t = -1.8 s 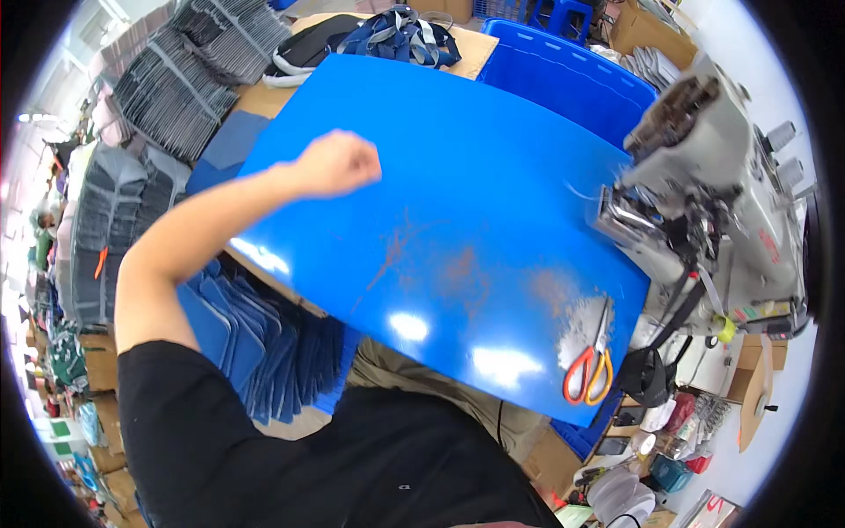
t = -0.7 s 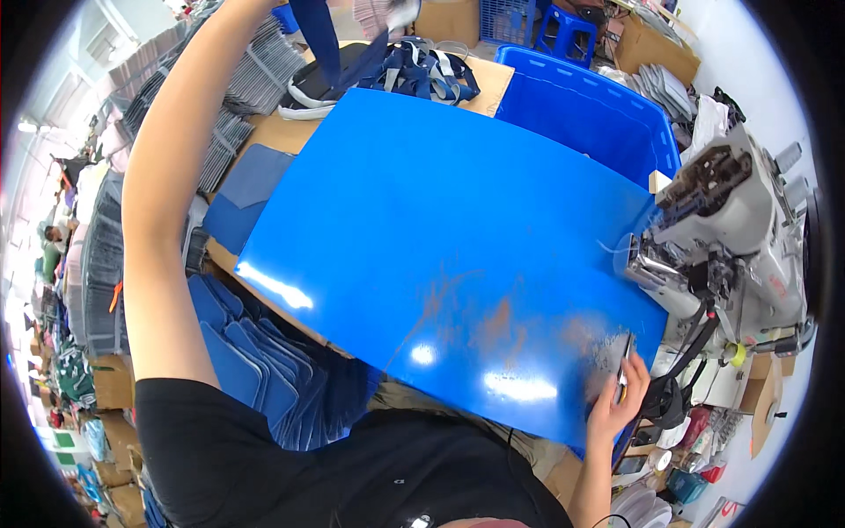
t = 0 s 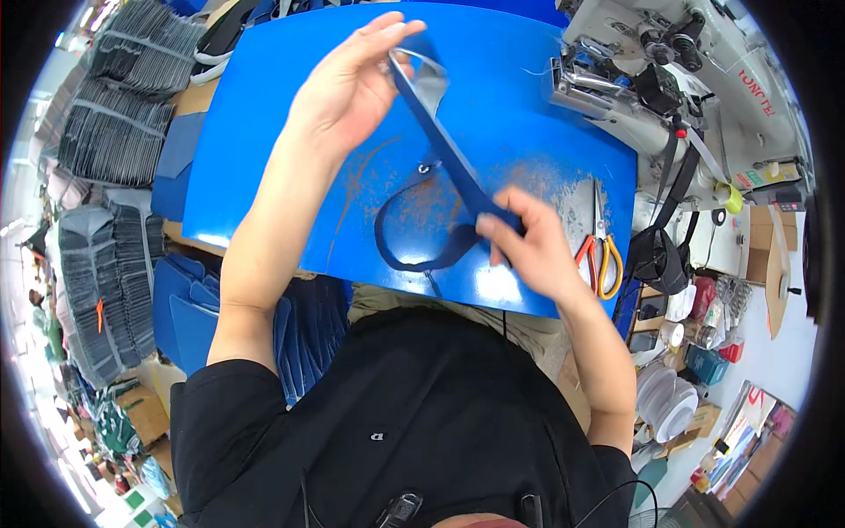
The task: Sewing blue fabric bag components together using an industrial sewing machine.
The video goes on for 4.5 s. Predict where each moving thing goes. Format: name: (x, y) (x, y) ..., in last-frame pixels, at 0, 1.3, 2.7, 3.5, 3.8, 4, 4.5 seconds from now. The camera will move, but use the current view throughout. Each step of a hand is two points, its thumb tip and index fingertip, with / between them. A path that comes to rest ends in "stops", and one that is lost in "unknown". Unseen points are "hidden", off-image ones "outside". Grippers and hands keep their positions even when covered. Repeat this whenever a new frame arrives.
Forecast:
navy fabric gusset loop: (462, 185) (478, 202) (457, 142) (439, 119) (443, 119) (482, 137) (492, 173)
blue fabric panel with grey lining: (180, 148) (180, 148) (178, 149) (158, 163) (176, 150) (392, 201) (430, 231)
left hand: (384, 31)/(394, 16) (312, 193)/(326, 192) (172, 142)/(166, 140) (138, 161)/(136, 154) (94, 134)/(97, 141) (318, 125)/(303, 145) (478, 159)/(494, 151)
right hand: (481, 223)/(481, 222) (644, 247)/(641, 212) (561, 229)/(566, 199) (502, 216)/(495, 202) (499, 216)/(492, 201) (495, 204)/(484, 190) (489, 211)/(486, 204)

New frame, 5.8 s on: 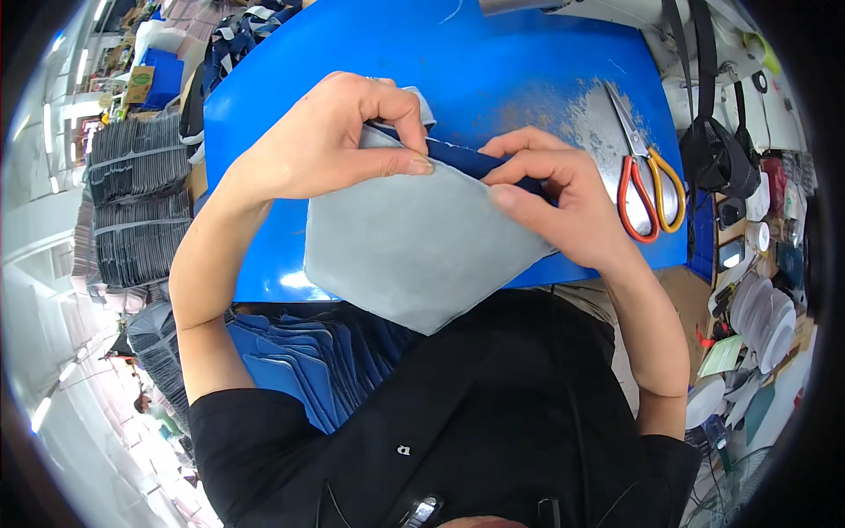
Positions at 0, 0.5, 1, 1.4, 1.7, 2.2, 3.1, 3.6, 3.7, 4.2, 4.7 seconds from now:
navy fabric gusset loop: (459, 156) (468, 167) (460, 177) (464, 182) (460, 205) (461, 189) (445, 161) (448, 136) (455, 107) (450, 205) (438, 182)
blue fabric panel with grey lining: (416, 238) (415, 239) (413, 246) (414, 249) (425, 263) (417, 253) (412, 237) (411, 219) (406, 190) (404, 93) (395, 75)
left hand: (418, 173)/(410, 157) (423, 168)/(407, 155) (418, 186)/(406, 171) (412, 195)/(401, 176) (412, 214)/(407, 207) (415, 195)/(399, 189) (403, 159)/(408, 136) (407, 126)/(401, 116) (415, 88)/(410, 81) outside outside
right hand: (500, 197)/(494, 190) (485, 207)/(510, 199) (487, 212)/(509, 209) (491, 213)/(513, 213) (492, 223)/(514, 227) (486, 213)/(516, 210) (489, 207)/(486, 198) (489, 188)/(482, 174) (488, 162)/(474, 143) (489, 39)/(471, 33) (463, 8)/(451, 12)

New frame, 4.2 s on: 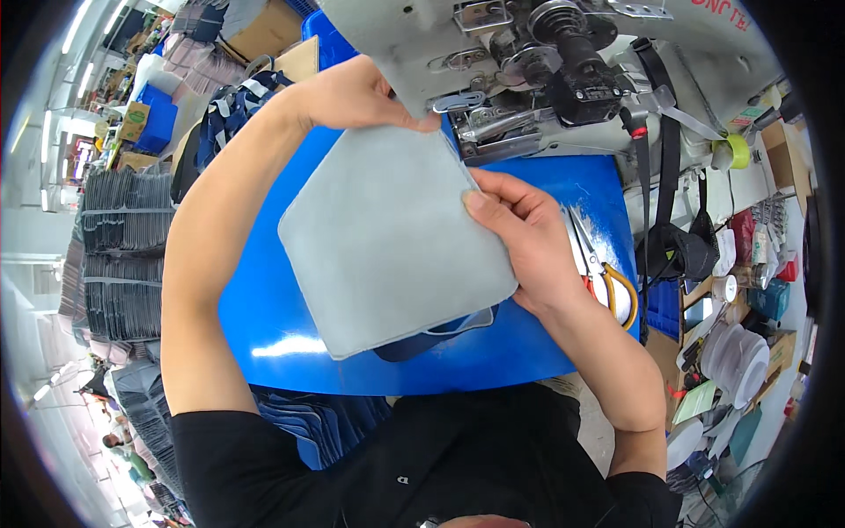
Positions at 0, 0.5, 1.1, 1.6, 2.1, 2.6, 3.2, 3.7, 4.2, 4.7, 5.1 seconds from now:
navy fabric gusset loop: (429, 338) (419, 309) (474, 292) (479, 276) (469, 241) (474, 248) (494, 233) (486, 306) (490, 307) (489, 300) (464, 237)
blue fabric panel with grey lining: (392, 238) (383, 209) (406, 187) (399, 173) (356, 176) (380, 252) (445, 239) (458, 254) (466, 258) (423, 211) (414, 135)
left hand: (432, 127)/(439, 107) (380, 88)/(385, 50) (376, 254)/(442, 224) (372, 244)/(447, 206) (362, 160)/(424, 138) (430, 209)/(451, 164) (505, 321)/(490, 239) (471, 326)/(474, 308) (467, 315)/(471, 303) (459, 296)/(478, 279) (430, 188)/(435, 176)
right hand: (469, 195)/(453, 179) (448, 163)/(437, 157) (487, 253)/(477, 219) (481, 236)/(472, 200) (463, 178)/(456, 154) (465, 178)/(458, 154) (484, 258)/(477, 223) (493, 291)/(489, 255) (493, 288)/(485, 257) (487, 269)/(477, 238) (456, 186)/(448, 166)

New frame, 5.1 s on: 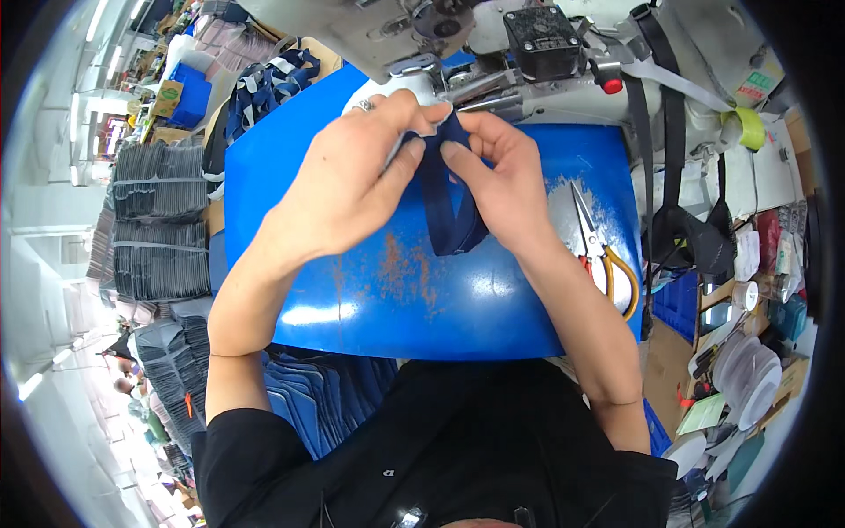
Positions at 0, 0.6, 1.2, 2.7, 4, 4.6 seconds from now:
navy fabric gusset loop: (452, 198) (447, 199) (448, 199) (454, 186) (463, 196) (465, 265)
blue fabric panel with grey lining: (392, 99) (366, 146) (383, 149) (403, 116) (379, 102) (370, 179)
left hand: (409, 147)/(413, 136) (360, 108)/(374, 102) (399, 130)/(407, 126) (424, 147)/(437, 108) (354, 131)/(400, 102) (457, 157)/(456, 117)
right hand: (443, 148)/(438, 129) (446, 141)/(438, 118) (446, 143)/(442, 119) (459, 154)/(456, 139) (465, 169)/(458, 137) (457, 142)/(452, 116)

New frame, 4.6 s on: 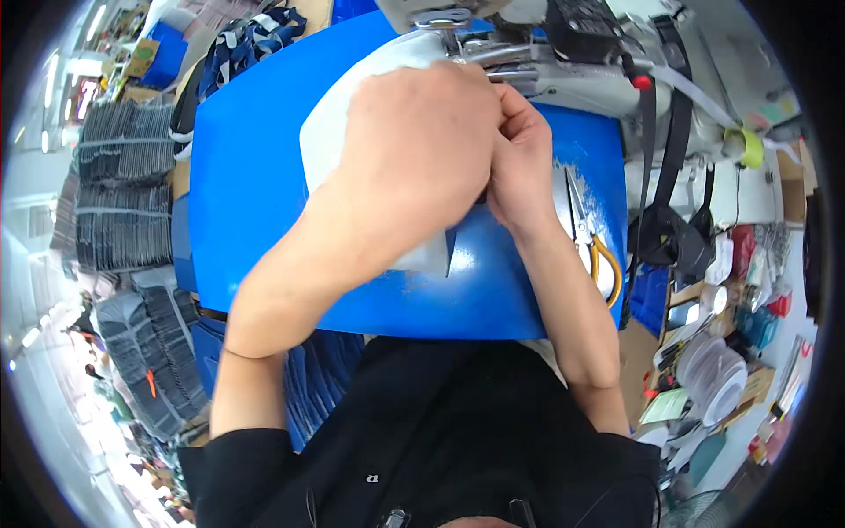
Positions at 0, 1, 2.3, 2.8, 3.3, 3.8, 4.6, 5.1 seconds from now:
navy fabric gusset loop: (453, 240) (463, 245) (484, 220) (467, 174) (472, 234) (471, 209) (525, 205) (474, 175)
blue fabric panel with grey lining: (363, 139) (397, 127) (387, 183) (413, 181) (409, 147) (411, 163) (414, 159) (415, 145)
left hand: (462, 125)/(465, 84) (345, 215)/(432, 177) (445, 135)/(451, 95) (444, 213)/(459, 114) (443, 199)/(466, 120) (444, 151)/(464, 88) (399, 229)/(443, 205) (441, 218)/(451, 153)
right hand: (459, 110)/(456, 83) (478, 215)/(462, 177) (462, 111)/(457, 80) (459, 169)/(459, 121) (463, 150)/(458, 108) (461, 142)/(459, 102) (482, 195)/(500, 151) (477, 189)/(484, 144)

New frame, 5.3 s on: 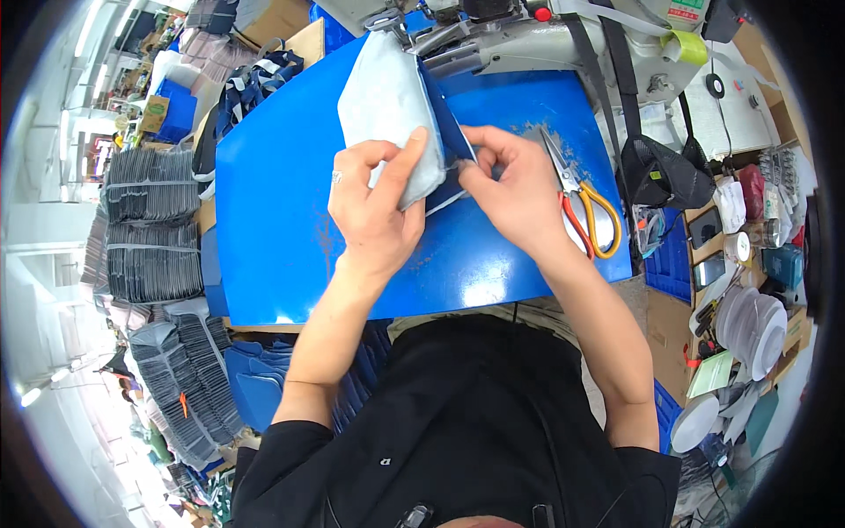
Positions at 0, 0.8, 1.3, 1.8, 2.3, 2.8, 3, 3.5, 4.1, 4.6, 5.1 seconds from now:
navy fabric gusset loop: (450, 152) (431, 159) (408, 123) (412, 119) (419, 91) (428, 76) (432, 77) (430, 74) (434, 89) (465, 162) (465, 150)
blue fabric panel with grey lining: (391, 116) (374, 87) (369, 76) (369, 90) (358, 100) (356, 126) (356, 128) (353, 131) (362, 147) (382, 154) (372, 164)
left hand: (412, 181)/(425, 134) (400, 139)/(427, 91) (377, 130)/(396, 72) (357, 106)/(401, 74) (370, 90)/(397, 55) (395, 98)/(402, 59) (402, 98)/(404, 57) (406, 100)/(404, 62) (416, 94)/(417, 66) (311, 149)/(292, 124) (281, 185)/(269, 161)
right hand: (464, 169)/(456, 142) (439, 140)/(425, 117) (414, 104)/(416, 88) (428, 108)/(422, 88) (420, 88)/(420, 80) (421, 91)/(420, 85) (427, 96)/(422, 85) (426, 93)/(420, 85) (434, 127)/(437, 98) (443, 113)/(426, 103) (500, 62)/(488, 55)

